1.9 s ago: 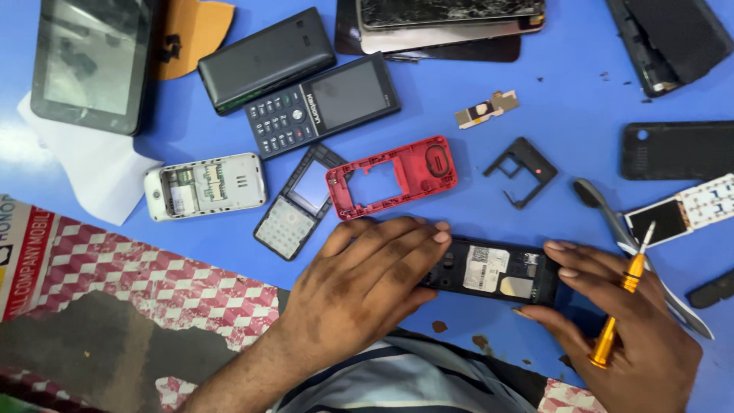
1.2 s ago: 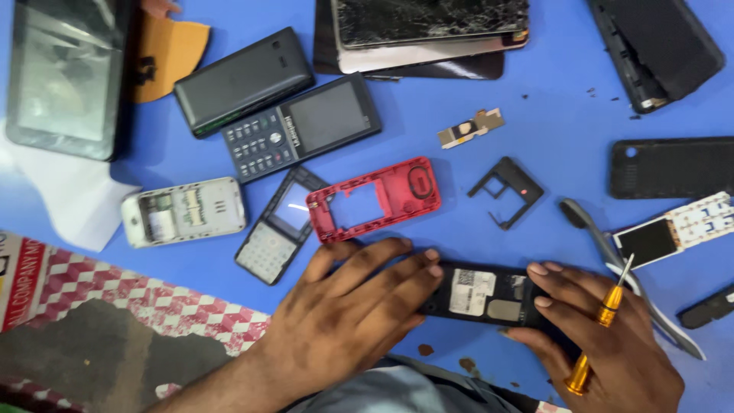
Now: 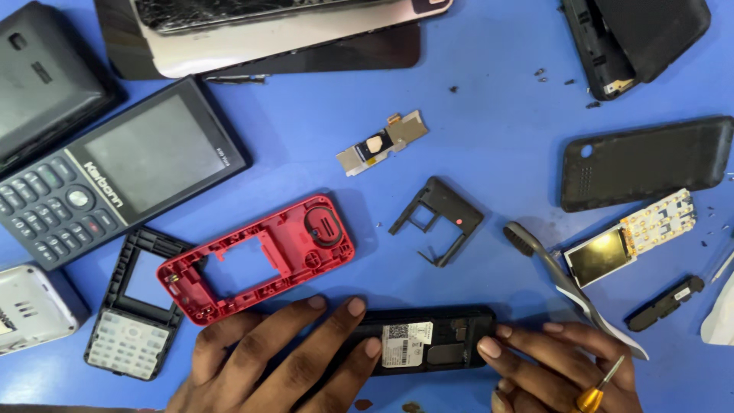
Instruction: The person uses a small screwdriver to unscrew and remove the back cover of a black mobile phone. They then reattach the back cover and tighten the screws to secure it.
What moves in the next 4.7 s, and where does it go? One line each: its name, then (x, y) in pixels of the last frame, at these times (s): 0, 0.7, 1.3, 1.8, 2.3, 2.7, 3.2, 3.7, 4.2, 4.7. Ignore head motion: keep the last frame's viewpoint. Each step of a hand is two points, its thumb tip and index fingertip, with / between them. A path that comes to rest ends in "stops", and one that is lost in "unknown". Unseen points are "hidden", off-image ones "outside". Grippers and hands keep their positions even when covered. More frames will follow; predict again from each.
black mobile phone: (413, 342) (421, 341) (442, 404) outside outside outside outside (396, 405) outside outside
small orange screwdriver: (591, 398) (575, 394) outside outside outside outside outside outside outside outside
left hand: (367, 385)/(370, 343) (369, 384)/(383, 353) outside/(353, 401) outside outside outside outside/(333, 400) outside/(343, 387) outside outside
right hand: (498, 371)/(509, 389) (499, 391)/(522, 402) outside/(662, 391) outside/(645, 408) outside outside outside outside outside outside

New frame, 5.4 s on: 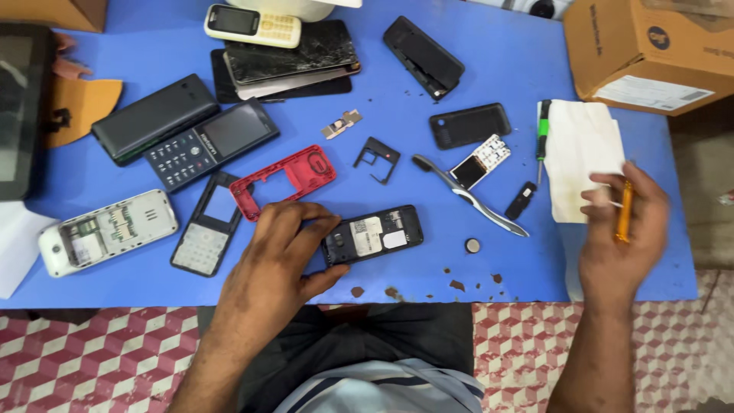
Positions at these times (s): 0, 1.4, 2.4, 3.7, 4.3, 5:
black mobile phone: (372, 234) (374, 234) (365, 238) (380, 256) stops
small orange screwdriver: (626, 206) (554, 196) (553, 211) stops
smooth black phone back cover: (429, 54) (429, 54) (435, 28) (386, 256) (373, 258) (380, 252)
left hand: (343, 275)/(335, 219) (346, 275)/(337, 220) (342, 282)/(334, 221) (355, 290)/(346, 224) (351, 294)/(350, 239) (349, 283)/(351, 249)
right hand: (595, 193)/(617, 175) (539, 211)/(552, 177) (458, 63)/(471, 30) (427, 288)/(412, 251) (426, 279)/(401, 247) (425, 280)/(405, 249)

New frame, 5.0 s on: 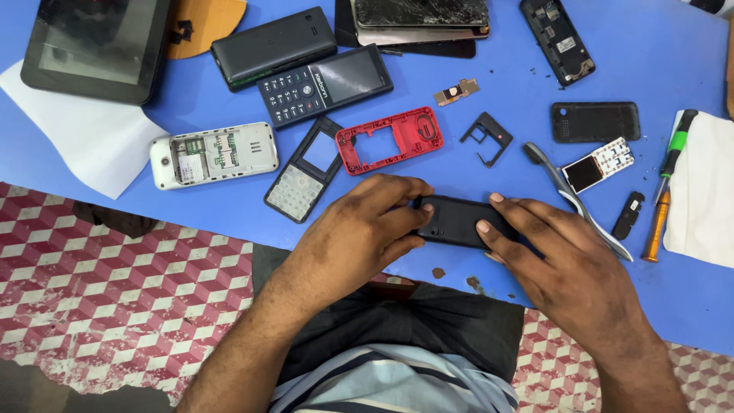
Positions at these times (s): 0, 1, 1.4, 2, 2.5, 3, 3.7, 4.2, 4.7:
black mobile phone: (463, 225) (473, 217) (473, 217) (473, 217) (469, 232) (471, 233) (477, 231) (476, 231) (499, 232)
smooth black phone back cover: (466, 221) (456, 180) (387, 113) (398, 118) stops
black phone back cover with speaker grille: (595, 122) (595, 122) (593, 97) (541, 213) (475, 231) (475, 230) (479, 227) (479, 229) (500, 232)
left hand: (420, 249)/(428, 214) (412, 218)/(399, 179) (370, 161)/(349, 132) (423, 217)/(404, 186) (430, 267)/(439, 204) (432, 264)/(443, 195) (435, 259)/(442, 214) (432, 260)/(443, 208) (459, 259)/(472, 190)
right hand: (495, 261)/(482, 225) (667, 144)/(684, 119) (595, 112)/(598, 74) (561, 224)/(571, 229) (486, 266)/(487, 232) (480, 267)/(477, 234) (480, 265)/(474, 234) (492, 254)/(505, 211) (548, 239)/(568, 212)

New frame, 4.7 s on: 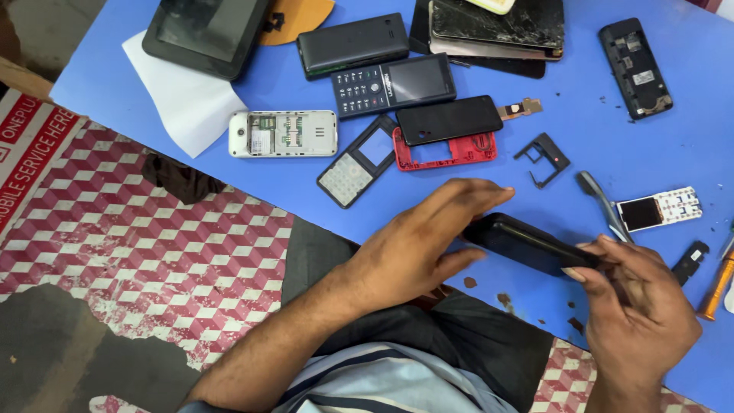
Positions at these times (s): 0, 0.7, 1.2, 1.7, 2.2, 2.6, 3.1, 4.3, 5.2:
black mobile phone: (531, 247) (543, 254) (538, 258) (553, 273) (538, 273) (543, 274) (559, 279) (546, 283) (542, 283)
black phone back cover with speaker grille: (531, 243) (544, 256) (539, 260) (554, 275) (539, 274) (544, 275) (560, 280) (546, 280) (542, 280)
left hand: (485, 262)/(510, 196) (493, 246)/(506, 228) (494, 252)/(505, 236) (516, 285)/(534, 252) (501, 272)/(529, 254) (513, 285)/(530, 252) (514, 296)/(550, 231) (495, 273)/(527, 256) (502, 282)/(528, 257)
right hand: (583, 267)/(609, 244) (570, 280)/(583, 251) (570, 283)/(578, 261) (570, 300)/(589, 271) (544, 286)/(560, 267) (539, 289)/(561, 265) (583, 283)/(590, 250) (556, 320)/(564, 277) (543, 303)/(565, 277)

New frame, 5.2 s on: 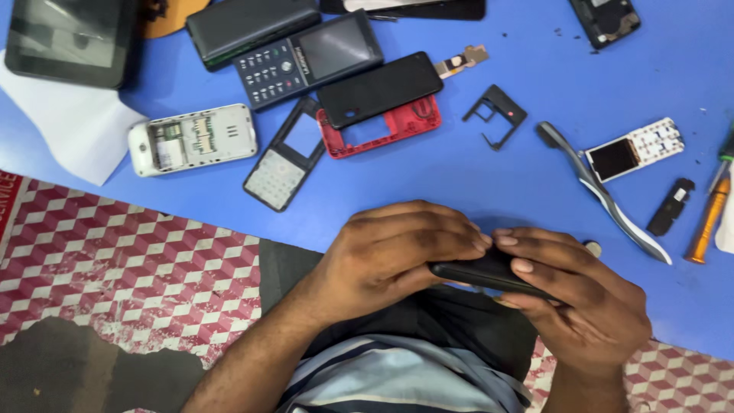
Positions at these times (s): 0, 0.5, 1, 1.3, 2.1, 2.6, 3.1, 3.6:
black mobile phone: (493, 274) (467, 280) (479, 302) (477, 310) (465, 267) (484, 285) (486, 291) (487, 306)
black phone back cover with speaker grille: (493, 271) (467, 279) (484, 299) (481, 311) (484, 290) (486, 279) (486, 286) (491, 304)
left hand: (451, 279)/(473, 248) (464, 296)/(470, 268) (451, 342)/(474, 304) (462, 338)/(482, 303) (483, 306)/(493, 286) (453, 307)/(454, 261) (453, 313)/(458, 277) (467, 333)/(471, 301)
right hand: (499, 296)/(521, 261) (478, 284)/(494, 259) (482, 280)/(500, 268) (473, 358)/(509, 298) (485, 333)/(521, 291) (541, 313)/(555, 295) (513, 324)/(518, 287) (530, 337)/(533, 301)

